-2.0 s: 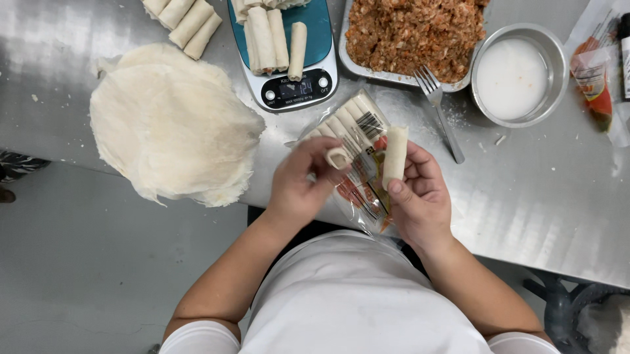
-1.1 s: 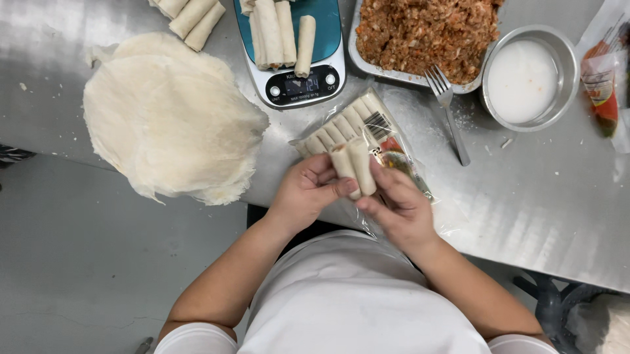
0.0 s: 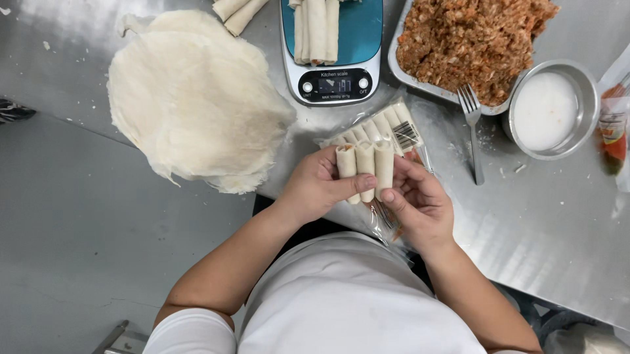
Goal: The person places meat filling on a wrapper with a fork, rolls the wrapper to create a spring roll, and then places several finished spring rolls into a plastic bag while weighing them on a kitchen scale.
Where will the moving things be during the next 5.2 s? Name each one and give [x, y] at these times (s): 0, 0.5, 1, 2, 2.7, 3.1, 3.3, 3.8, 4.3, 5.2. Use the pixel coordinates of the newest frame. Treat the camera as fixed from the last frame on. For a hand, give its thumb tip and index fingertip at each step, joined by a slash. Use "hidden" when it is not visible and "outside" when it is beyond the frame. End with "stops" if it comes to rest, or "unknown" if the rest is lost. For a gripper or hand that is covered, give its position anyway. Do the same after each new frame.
clear printed plastic bag: [382, 159] [382, 159] [382, 159] [382, 159] [382, 159] [382, 159] [382, 159] [382, 159] [382, 159] [392, 172]
spring roll: [348, 174] [322, 178] [273, 74] [371, 209] [378, 235] [371, 227] [372, 229] [369, 219] [379, 210] [431, 276]
spring roll: [365, 171] [338, 174] [286, 69] [393, 207] [402, 232] [393, 224] [393, 225] [387, 212] [398, 207] [443, 270]
spring roll: [384, 169] [351, 166] [298, 64] [422, 209] [435, 236] [422, 226] [421, 226] [410, 216] [423, 209] [458, 265]
spring roll: [317, 28] [317, 28] [338, 25] [415, 197] [430, 230] [421, 223] [418, 222] [420, 211] [422, 201] [461, 258]
left hand: [372, 180]/[364, 163] [365, 181]/[351, 161] [310, 76]/[300, 56] [430, 216]/[423, 181] [431, 245]/[437, 214] [417, 239]/[423, 211] [415, 238]/[422, 210] [400, 231]/[409, 198] [429, 222]/[425, 179] [428, 247]/[424, 243]
right hand: [383, 193]/[398, 157] [359, 192]/[362, 163] [345, 48]/[346, 22] [422, 217]/[432, 188] [440, 240]/[447, 215] [428, 235]/[446, 227] [426, 231]/[424, 222] [399, 237]/[389, 222] [420, 224]/[437, 197] [448, 297]/[455, 248]

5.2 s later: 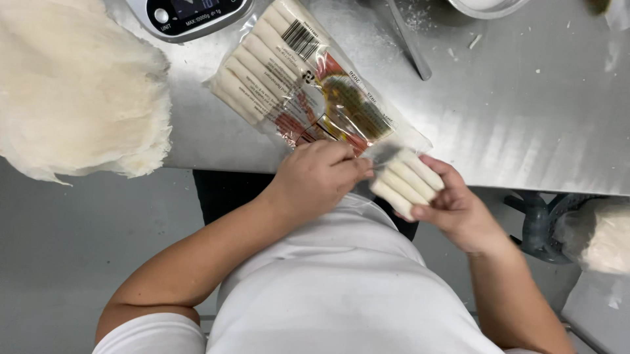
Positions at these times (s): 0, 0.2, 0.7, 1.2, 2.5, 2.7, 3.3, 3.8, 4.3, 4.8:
clear printed plastic bag: [313, 93] [308, 94] [277, 107] [327, 96] [337, 85] [333, 83] [310, 89] [297, 82] stops
spring roll: [394, 200] [325, 149] [276, 149] [312, 142] [312, 142] [312, 142] hidden hidden hidden hidden
spring roll: [404, 190] [335, 139] [281, 138] hidden hidden hidden hidden hidden hidden hidden
spring roll: [412, 180] [346, 131] [289, 127] hidden hidden hidden hidden hidden hidden hidden
spring roll: [422, 170] [356, 123] [297, 115] hidden hidden hidden hidden hidden hidden hidden
spring roll: outside outside outside outside outside outside outside outside [196, 29] [183, 98]
spring roll: outside outside outside outside outside outside outside outside [177, 5] [174, 81]
left hand: [364, 171]/[362, 167] [377, 195]/[371, 179] [348, 206]/[357, 197] [306, 174]/[286, 70] [308, 158]/[278, 67] [316, 155]/[266, 63] [345, 162]/[343, 129] outside [165, 14]/outside [197, 88]/[183, 58]
right hand: [413, 218]/[413, 161] [351, 171]/[359, 117] [295, 151]/[294, 95] [347, 138]/[333, 123] [364, 115]/[345, 93] [346, 112]/[332, 99] outside outside [190, 44]/outside [186, 125]/[169, 78]

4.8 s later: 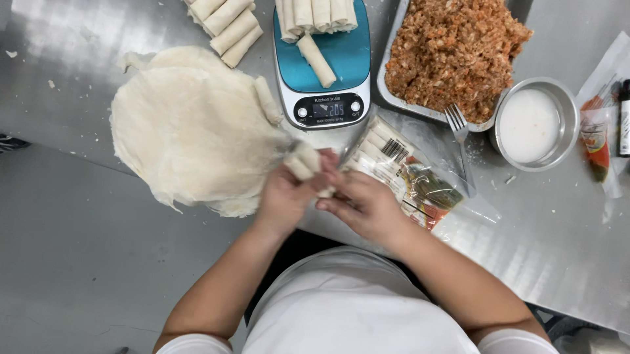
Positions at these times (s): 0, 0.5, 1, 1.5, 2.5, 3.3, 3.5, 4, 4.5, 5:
clear printed plastic bag: [406, 177] [406, 177] [406, 177] [406, 177] [406, 177] [389, 185] [392, 170] [401, 194] [405, 191] [401, 188]
spring roll: [301, 171] [226, 166] [228, 166] [304, 180] [314, 189] [487, 177] [528, 213] [446, 238] [438, 210] hidden
spring roll: [315, 165] [240, 152] [244, 152] [320, 175] [329, 181] [504, 177] [546, 217] [456, 229] [447, 203] hidden
spring roll: [268, 100] [259, 96] [256, 115] [331, 170] [345, 180] [521, 188] [565, 228] [469, 228] [460, 200] hidden
spring roll: [316, 61] [316, 61] [316, 61] [316, 61] [362, 168] [532, 173] [575, 219] [474, 213] [465, 191] hidden
left hand: [332, 175]/[325, 151] [252, 151]/[244, 137] [254, 149]/[250, 140] [331, 179]/[323, 171] [352, 185]/[341, 186] [439, 249]/[433, 230] [413, 227]/[414, 232] [437, 222]/[434, 219] [374, 203]/[379, 155] [373, 208]/[373, 157]
right hand: [317, 198]/[322, 166] [276, 108]/[273, 84] [267, 135]/[271, 97] [331, 195]/[337, 158] [365, 196]/[375, 159] [491, 208]/[530, 176] [528, 230]/[568, 206] [464, 253]/[467, 219] [450, 226]/[466, 185] [430, 210]/[438, 171]

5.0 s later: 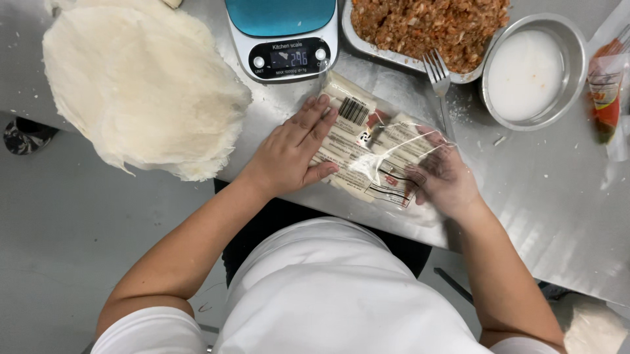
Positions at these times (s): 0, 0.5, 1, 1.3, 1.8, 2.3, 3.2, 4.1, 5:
clear printed plastic bag: [374, 148] [372, 152] [370, 155] [370, 152] [347, 155] [367, 151] [366, 160] stops
spring roll: hidden hidden hidden hidden hidden hidden hidden outside [513, 141]
left hand: [341, 169]/[338, 111] [342, 185]/[334, 113] [340, 190]/[323, 122] [341, 192]/[316, 128] [278, 177]/[284, 140] [280, 183]/[281, 149] outside outside [402, 95]/[406, 90]
right hand: [408, 171]/[419, 128] [393, 165]/[395, 115] [366, 169]/[373, 111] [391, 165]/[396, 120] [405, 164]/[403, 131] [404, 167]/[409, 131] [485, 170]/[482, 158] [363, 146]/[354, 128] [499, 151]/[513, 127]

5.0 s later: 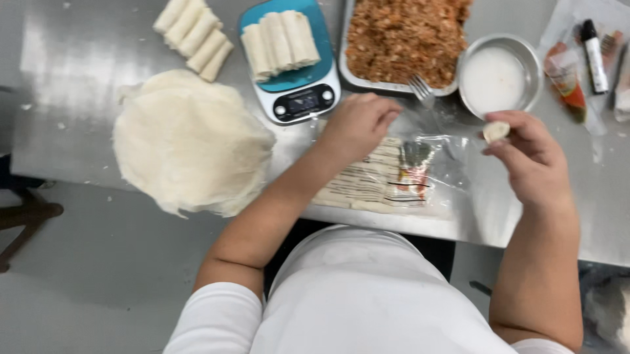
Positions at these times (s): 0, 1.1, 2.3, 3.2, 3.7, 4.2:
clear printed plastic bag: [386, 175] [378, 174] [376, 178] [373, 171] [373, 173] [371, 177]
spring roll: [496, 132] [410, 158] hidden hidden hidden hidden
left hand: [397, 113]/[399, 109] [380, 131]/[373, 132] [427, 134]/[429, 133] [368, 166]/[370, 128] [369, 169]/[369, 130] [370, 176]/[372, 133]
right hand: [488, 141]/[493, 121] [408, 171]/[409, 149] [422, 175]/[408, 143] [395, 162]/[394, 153] [397, 159]/[380, 142] [398, 174]/[371, 143]

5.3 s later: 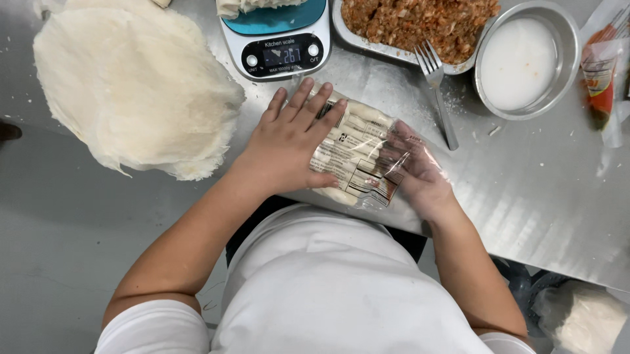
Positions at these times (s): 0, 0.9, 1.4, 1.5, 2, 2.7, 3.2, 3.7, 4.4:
clear printed plastic bag: [359, 152] [354, 154] [355, 151] [356, 150] [348, 152] [333, 161] stops
spring roll: hidden hidden hidden hidden outside outside [255, 33] [258, 51] [256, 47]
spring roll: hidden hidden hidden hidden outside outside [276, 28] [278, 51] [272, 39]
spring roll: hidden hidden hidden hidden hidden hidden outside outside [266, 32]
left hand: [337, 187]/[343, 103] [348, 197]/[362, 128] [353, 185]/[346, 108] [353, 184]/[345, 107] [387, 195]/[405, 136] outside [242, 34]/outside [265, 58]/[263, 27] [269, 42]/[267, 20]
right hand: [389, 174]/[401, 124] [408, 177]/[401, 151] [390, 186]/[402, 129] [387, 179]/[406, 130] [483, 150]/[470, 150] outside [268, 61]/[272, 0] [257, 106]/[268, 45] [276, 81]/[280, 19]

